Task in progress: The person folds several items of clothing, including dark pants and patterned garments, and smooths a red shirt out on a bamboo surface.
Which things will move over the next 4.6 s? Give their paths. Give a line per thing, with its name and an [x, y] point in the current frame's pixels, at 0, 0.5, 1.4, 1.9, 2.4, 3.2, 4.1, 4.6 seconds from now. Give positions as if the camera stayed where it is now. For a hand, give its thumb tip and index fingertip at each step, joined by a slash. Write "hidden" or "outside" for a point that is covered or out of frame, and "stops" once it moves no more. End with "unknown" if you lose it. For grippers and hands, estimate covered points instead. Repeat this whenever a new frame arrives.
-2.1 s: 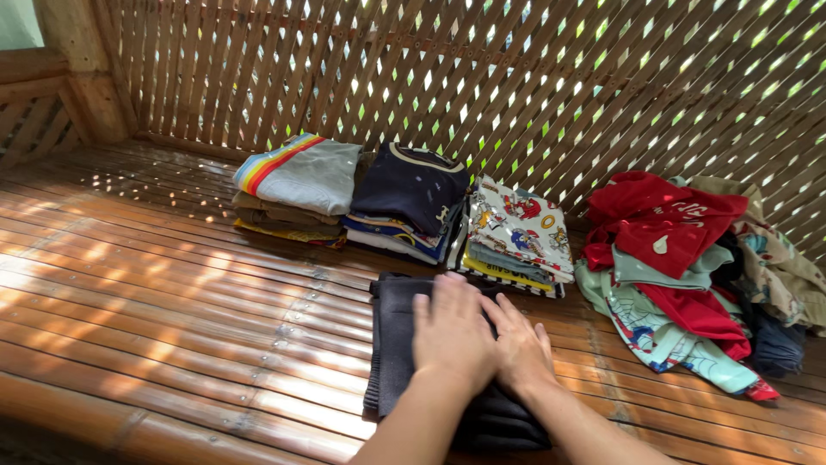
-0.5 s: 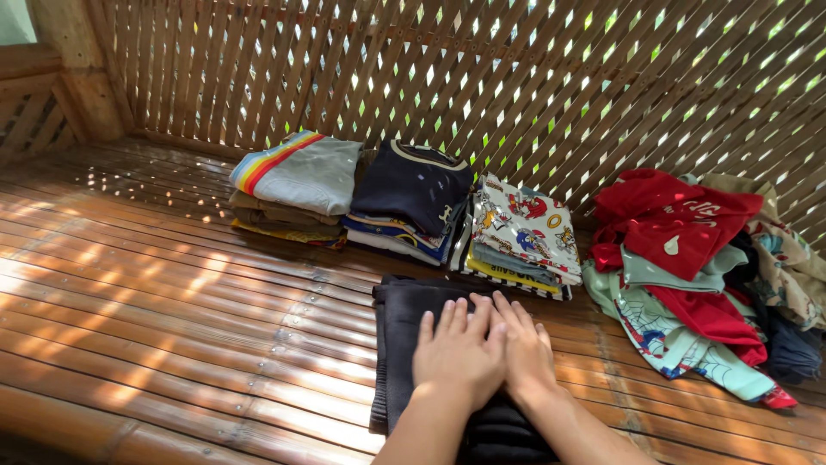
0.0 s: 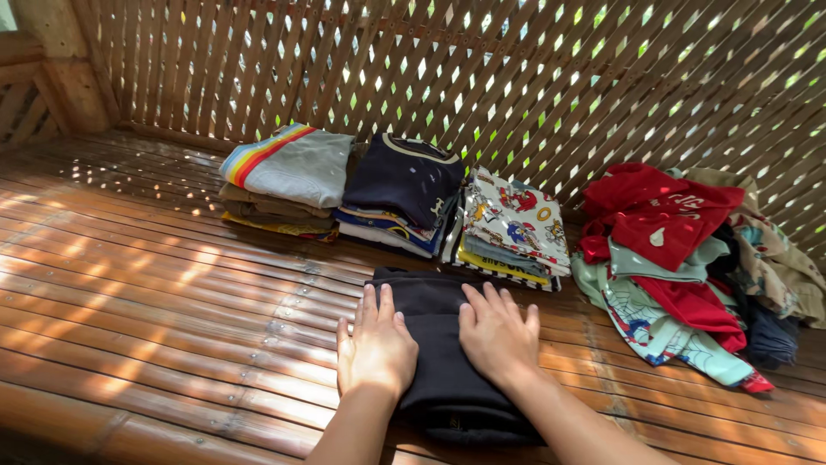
left hand: [397, 315]/[382, 286] [398, 314]/[381, 284] [499, 332]/[485, 299] [405, 318]/[381, 285] [404, 319]/[382, 288] [464, 336]/[442, 301] [411, 318]/[393, 286] [486, 336]/[469, 303]
right hand: [465, 309]/[470, 285] [453, 333]/[453, 299] [488, 342]/[482, 308] [486, 330]/[477, 303] [433, 334]/[436, 300] [477, 326]/[481, 297] [491, 322]/[496, 296] [495, 328]/[501, 301]

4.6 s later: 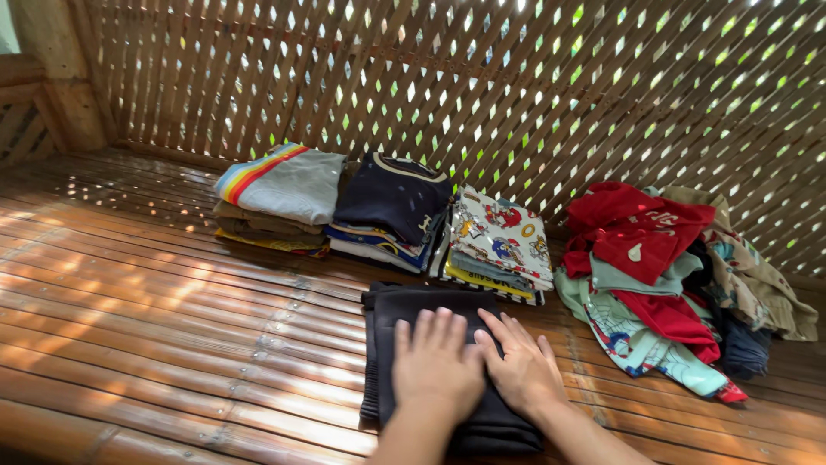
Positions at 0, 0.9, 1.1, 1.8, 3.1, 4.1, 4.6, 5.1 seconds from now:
dark folded pants: [444, 367] [444, 367] [444, 367] [444, 367] [444, 367] [433, 376] [417, 256] [346, 227]
left hand: [471, 345]/[454, 314] [394, 326]/[376, 293] [396, 324]/[376, 292] [423, 342]/[412, 311] [449, 332]/[449, 294] [391, 346]/[356, 316] [303, 324]/[405, 313] [316, 226]/[332, 222]
right hand: [479, 338]/[485, 311] [442, 337]/[443, 307] [475, 330]/[478, 307] [480, 336]/[482, 313] [486, 335]/[489, 312] [453, 322]/[443, 322] [471, 223]/[441, 227] [401, 199]/[380, 210]

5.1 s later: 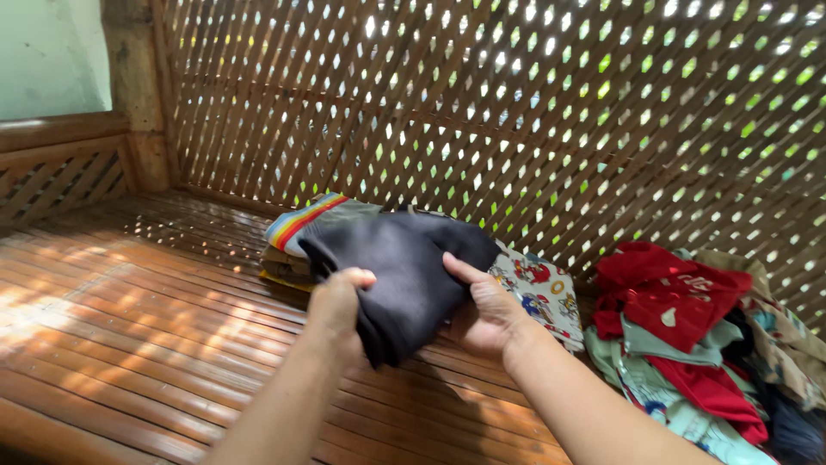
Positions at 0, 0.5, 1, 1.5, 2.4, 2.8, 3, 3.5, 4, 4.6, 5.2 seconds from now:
dark folded pants: [400, 278] [316, 167] [340, 194] [333, 199] [331, 198] [351, 190] stops
mint green Spider-Man pants: [671, 407] [671, 407] [671, 407] [671, 407] [671, 407] [671, 407] [671, 407] [685, 393] [664, 388] [531, 301] [459, 358]
left hand: [371, 274]/[383, 270] [305, 158]/[315, 151] [323, 198]/[321, 209] [307, 222]/[289, 220] [312, 232]/[283, 238] [427, 345]/[421, 341] [450, 371]/[429, 349] [475, 352]/[456, 343] [547, 280]/[568, 306] [408, 113]/[437, 124] [393, 195]/[401, 207]
right hand: [448, 253]/[427, 261] [398, 362]/[401, 332] [398, 358]/[401, 331] [400, 360]/[404, 334] [400, 360]/[405, 333] [438, 384]/[438, 355] [461, 404]/[459, 370] [640, 401]/[632, 394] [543, 316]/[534, 298] [577, 417]/[578, 384] [525, 342]/[520, 334]

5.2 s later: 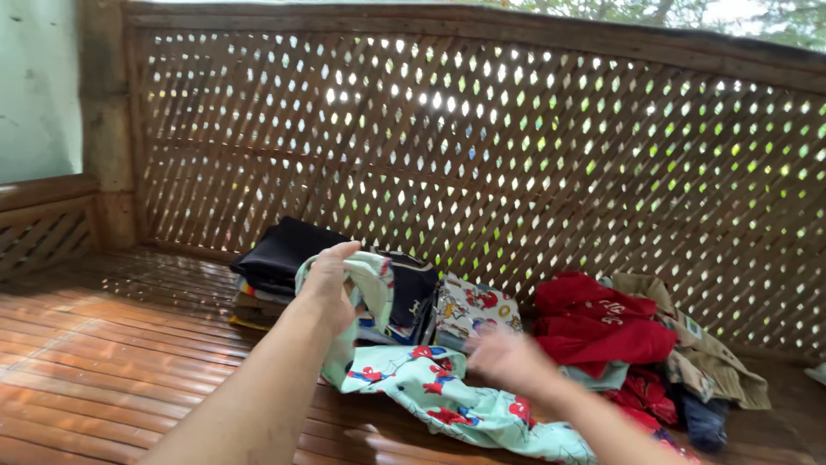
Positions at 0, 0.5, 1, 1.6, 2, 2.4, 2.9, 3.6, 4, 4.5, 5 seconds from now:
mint green Spider-Man pants: [407, 375] [415, 399] [448, 353] [446, 327] [434, 331] [431, 360] [428, 362] [434, 335] [438, 324] [532, 272] [450, 387]
left hand: [356, 244]/[364, 253] [410, 340]/[422, 387] [442, 255]/[478, 278] [395, 236]/[401, 257] [385, 257]/[389, 252] [437, 256]/[419, 277] [451, 244]/[453, 248] [441, 226]/[441, 224] [444, 206]/[445, 205] [422, 185]/[435, 190] [311, 318]/[316, 317]
right hand: [470, 364]/[469, 358] [419, 361]/[420, 374] [439, 364]/[416, 401] [540, 257]/[528, 262] [544, 267]/[536, 245] [516, 247]/[513, 254] [476, 291]/[477, 288] [410, 339]/[430, 322] [418, 381]/[425, 373] [599, 287]/[615, 290] [483, 451]/[490, 423]

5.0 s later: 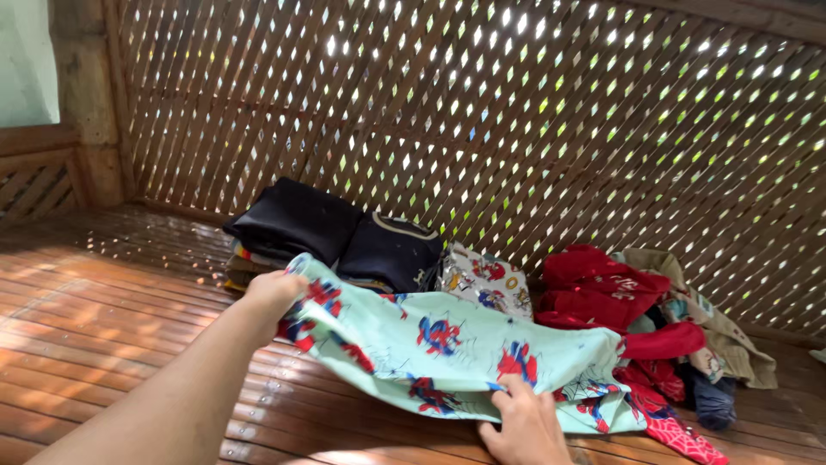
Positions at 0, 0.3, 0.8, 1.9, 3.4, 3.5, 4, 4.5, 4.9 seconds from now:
mint green Spider-Man pants: [452, 355] [397, 367] [378, 369] [379, 369] [378, 378] [378, 377] [385, 381] stops
left hand: [305, 284]/[310, 283] [235, 309]/[235, 305] [391, 391]/[379, 378] [423, 381]/[405, 384] [476, 443]/[479, 389] [483, 436]/[478, 380] [437, 423]/[432, 377] [429, 387]/[423, 360] [327, 365]/[320, 338]
right hand: [488, 420]/[495, 392] [452, 427]/[463, 399] [537, 400]/[535, 379] [454, 342]/[442, 312] [476, 354]/[469, 358] [502, 351]/[491, 352] [570, 362]/[555, 374] [438, 378]/[433, 354] [521, 385]/[523, 360]

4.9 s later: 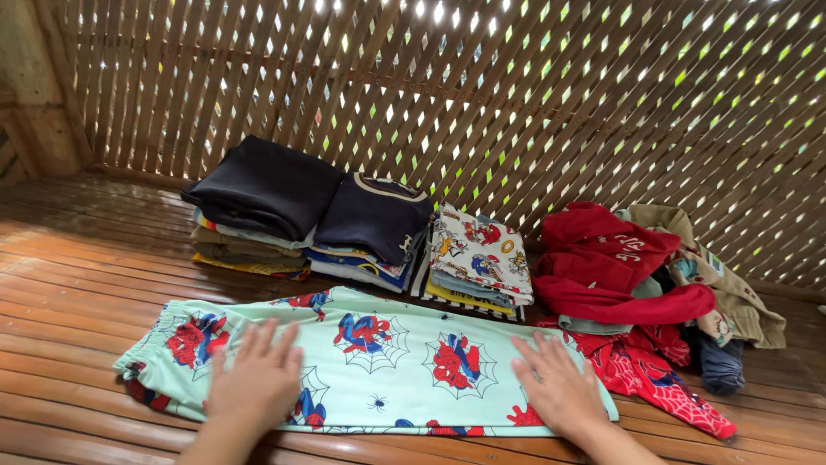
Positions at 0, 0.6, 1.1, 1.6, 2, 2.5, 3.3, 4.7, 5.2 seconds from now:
left hand: [296, 352]/[290, 321] [464, 381]/[452, 350] [269, 352]/[256, 319] [265, 355]/[252, 321] [274, 358]/[255, 323] [463, 385]/[456, 354] [315, 359]/[304, 323] [332, 345]/[324, 317] [323, 345]/[312, 315]
right hand: [515, 365]/[517, 336] [522, 366]/[523, 338] [518, 364]/[517, 333] [384, 390]/[380, 353] [528, 371]/[530, 341] [537, 373]/[538, 343] [360, 386]/[362, 350] [516, 359]/[520, 332] [402, 364]/[400, 338]

